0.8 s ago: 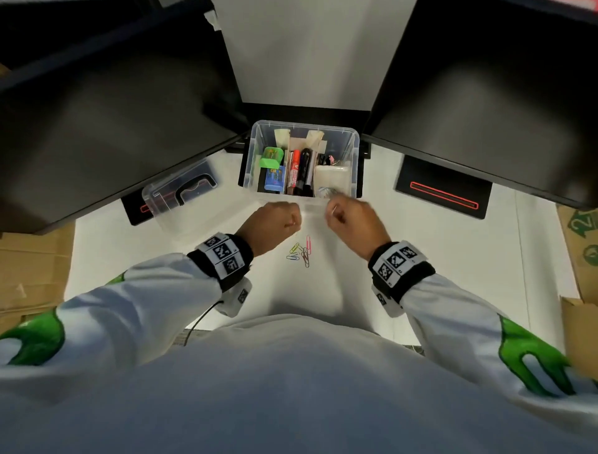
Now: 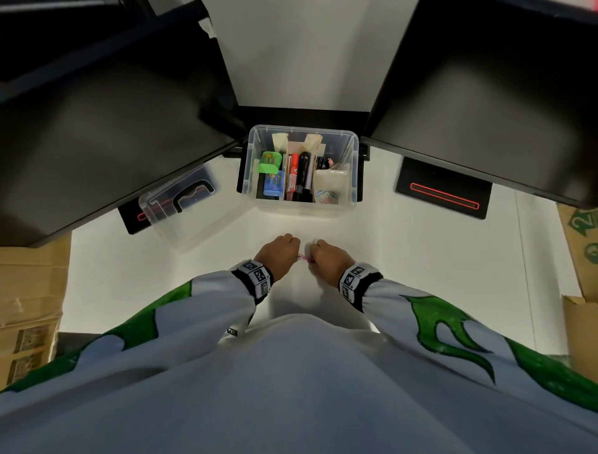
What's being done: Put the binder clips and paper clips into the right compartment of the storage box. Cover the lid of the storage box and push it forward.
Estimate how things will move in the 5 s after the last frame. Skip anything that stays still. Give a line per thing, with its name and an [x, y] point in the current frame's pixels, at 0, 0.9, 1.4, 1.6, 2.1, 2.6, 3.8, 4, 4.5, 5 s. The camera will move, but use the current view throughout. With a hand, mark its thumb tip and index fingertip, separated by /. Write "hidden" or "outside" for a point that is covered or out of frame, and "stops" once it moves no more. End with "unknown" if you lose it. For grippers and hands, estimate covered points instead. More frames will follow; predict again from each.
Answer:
clear plastic storage box: [300, 168] [300, 168] [300, 168] [300, 168] [300, 168] [300, 168] [303, 214] [304, 219] [309, 231] [309, 231]
clear lid with black handle: [190, 204] [190, 204] [190, 204] [190, 204] [190, 204] [190, 204] [173, 217] [183, 225] [296, 238] [309, 227]
bunch of colored paper clips: [303, 256] [332, 187] [327, 197] [327, 197] [327, 197] [327, 197] hidden hidden hidden hidden
left hand: [295, 254]/[293, 248] [318, 189]/[316, 188] [304, 227]/[298, 231] [291, 259]/[285, 250] [287, 265]/[289, 261] [314, 185]/[321, 191] [217, 226]/[214, 217] [217, 226]/[207, 215] [305, 257]/[306, 244] [276, 212]/[279, 187]
right hand: [312, 262]/[311, 259] [339, 195]/[345, 194] [323, 220]/[325, 221] [319, 255]/[322, 248] [321, 265]/[321, 262] [346, 190]/[339, 189] [333, 251]/[329, 242] [329, 260]/[329, 245] [339, 194]/[342, 191] [359, 214]/[368, 202]

